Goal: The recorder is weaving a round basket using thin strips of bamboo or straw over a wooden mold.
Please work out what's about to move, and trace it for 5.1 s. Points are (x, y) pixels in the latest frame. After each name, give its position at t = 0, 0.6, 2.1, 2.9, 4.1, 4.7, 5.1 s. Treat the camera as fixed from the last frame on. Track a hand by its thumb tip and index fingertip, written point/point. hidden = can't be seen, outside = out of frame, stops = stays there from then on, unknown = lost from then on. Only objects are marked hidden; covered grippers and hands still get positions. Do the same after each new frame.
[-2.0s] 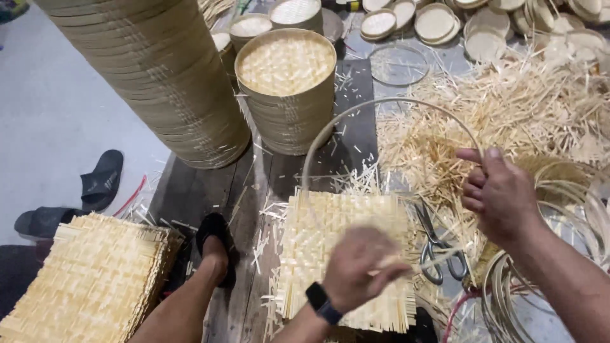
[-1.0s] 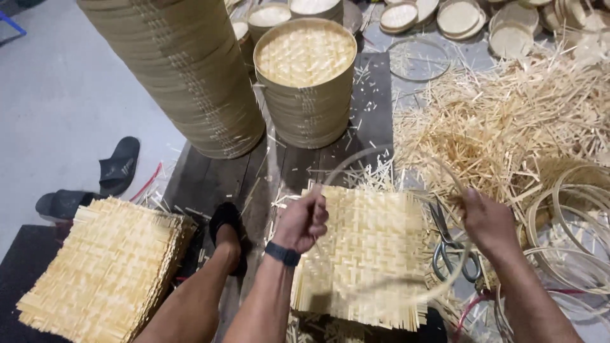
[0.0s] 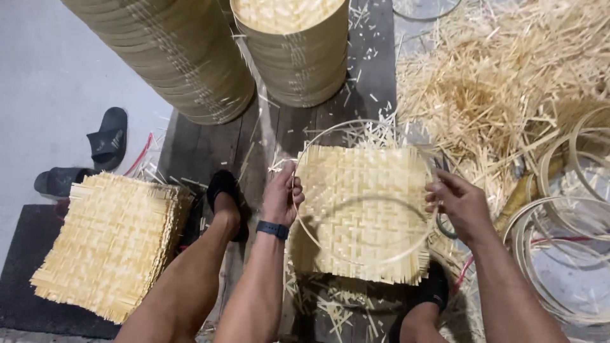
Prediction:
thin bamboo hoop: (364, 192) (356, 211) (358, 215) (364, 214) (363, 231) (353, 210) (355, 213)
woven bamboo mat: (362, 213) (358, 207) (355, 200) (373, 192) (369, 211) (357, 209) (358, 216)
left hand: (289, 163)/(292, 170) (299, 209)/(295, 199) (320, 182)/(317, 177) (356, 157)/(358, 152) (340, 176)/(341, 179) (289, 176)/(292, 185) (291, 193)/(303, 208)
right hand: (432, 187)/(435, 174) (408, 209)/(415, 204) (343, 246)/(361, 208) (331, 255)/(332, 234) (392, 180)/(392, 195) (462, 168)/(470, 175) (419, 221)/(418, 222)

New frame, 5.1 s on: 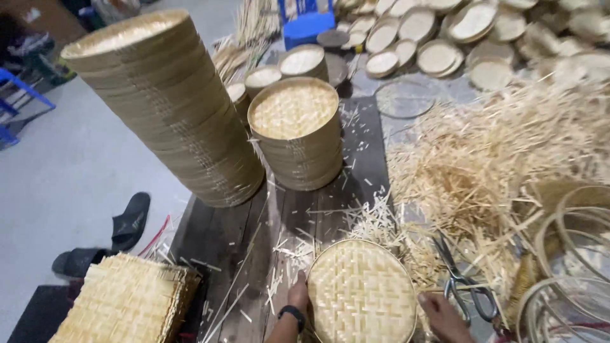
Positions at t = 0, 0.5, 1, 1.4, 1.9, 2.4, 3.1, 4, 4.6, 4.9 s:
thin bamboo hoop: (362, 294) (380, 314) (371, 318) (364, 296) (362, 300) (369, 303) (368, 312) (363, 310) (368, 314) (366, 306)
woven bamboo mat: (362, 294) (380, 311) (371, 318) (364, 296) (362, 300) (369, 303) (368, 312) (363, 310) (368, 314) (366, 306)
round wooden mold: hidden (378, 307) (372, 316) (364, 294) (362, 299) (369, 303) (368, 311) (363, 310) (368, 314) (366, 306)
large metal scissors: (461, 282) (461, 282) (460, 301) (459, 321) (429, 312) (436, 296) (433, 301) (428, 292) (436, 305) (429, 294)
left hand: (300, 272)/(312, 288) (299, 266)/(325, 278) (391, 288)/(349, 278) (397, 305)/(383, 272) (388, 314)/(383, 277) (389, 330)/(397, 292) (371, 318)/(395, 309) (376, 342)/(375, 304) (407, 311)/(363, 280) (401, 333)/(374, 282)
right hand: (425, 303)/(426, 305) (456, 298)/(433, 297) (462, 338)/(482, 323) outside (437, 325)/(446, 330) (434, 311)/(452, 313) (445, 305)/(441, 303) (428, 301)/(433, 295) (426, 306)/(438, 288) (436, 303)/(443, 304)

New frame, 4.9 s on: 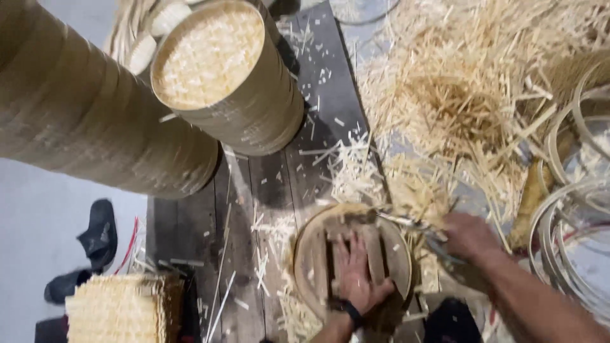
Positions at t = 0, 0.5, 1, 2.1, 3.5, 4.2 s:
large metal scissors: (424, 231) (430, 235) (430, 245) (419, 235) (413, 231) (415, 240)
left hand: (394, 285)/(358, 236) (378, 302)/(371, 247) (398, 266)/(351, 248) (390, 301)/(370, 257) (342, 311)/(367, 286) (371, 315)/(364, 257)
right hand: (433, 239)/(442, 236) (439, 242)/(438, 237) (473, 227)/(473, 215) (439, 248)/(434, 222) (424, 237)/(431, 235) (420, 242)/(430, 238)

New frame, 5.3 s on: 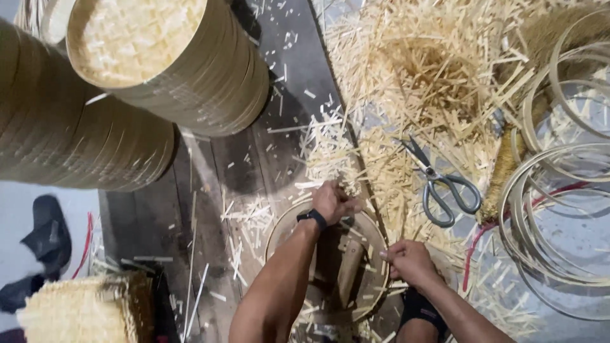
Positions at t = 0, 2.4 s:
thin bamboo hoop: (327, 262) (263, 210)
left hand: (360, 208)/(342, 198) (190, 225)/(200, 222)

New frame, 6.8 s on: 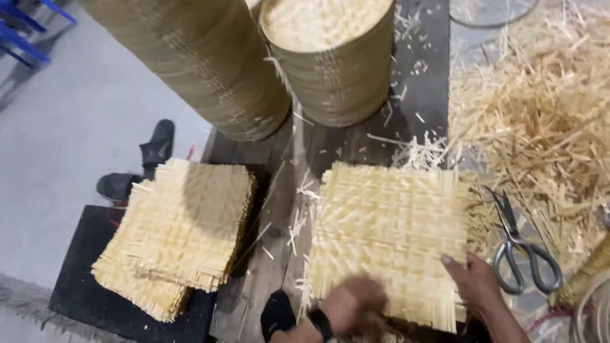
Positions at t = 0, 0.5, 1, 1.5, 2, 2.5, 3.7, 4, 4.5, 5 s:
woven bamboo mat: (389, 243) (388, 238) (424, 251) (391, 234) (377, 227) (379, 215) (391, 254) stops
thin bamboo hoop: hidden hidden hidden hidden outside outside (429, 212) (430, 218) (445, 279) outside
left hand: (363, 289)/(372, 280) (329, 225)/(320, 221) (401, 293)/(400, 285) (330, 222)/(312, 201) (368, 264)/(375, 221) (366, 259)/(374, 218) (323, 177)/(328, 191) (326, 179)/(329, 195) (332, 231)/(357, 230) (358, 276)/(370, 334)
right hand: (446, 259)/(452, 262) (420, 251)/(455, 229) (384, 255)/(386, 225) (378, 255)/(383, 224) outside outside (558, 179)/(528, 203) (541, 187)/(518, 209) (507, 179)/(505, 201) (355, 341)/(377, 311)

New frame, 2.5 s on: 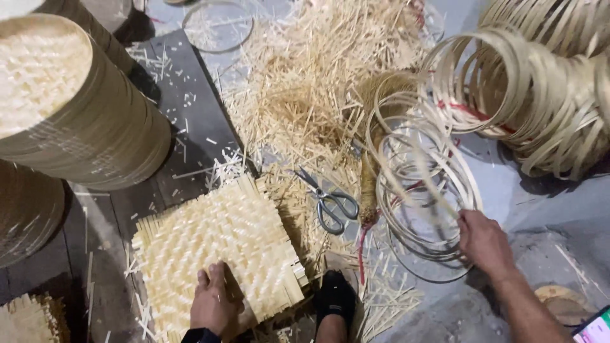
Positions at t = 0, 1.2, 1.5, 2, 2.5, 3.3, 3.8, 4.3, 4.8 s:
woven bamboo mat: (219, 255) (206, 295) stops
thin bamboo hoop: (424, 186) (236, 231) (238, 235) (273, 276) outside (272, 292) (257, 294) (268, 310) (251, 253)
left hand: (233, 302)/(219, 261) (116, 267)/(129, 277) (117, 268)/(127, 282) (141, 318)/(170, 296) outside (191, 317)/(230, 326) (107, 303)/(137, 296) (135, 274)/(134, 303) (135, 279)/(155, 288)
right hand: (461, 221)/(461, 215) (276, 162)/(277, 186) (273, 171)/(278, 192) (253, 177)/(271, 191) outside (265, 272)/(265, 253) (310, 217)/(297, 200) (300, 218)/(296, 230) (315, 191)/(324, 218)

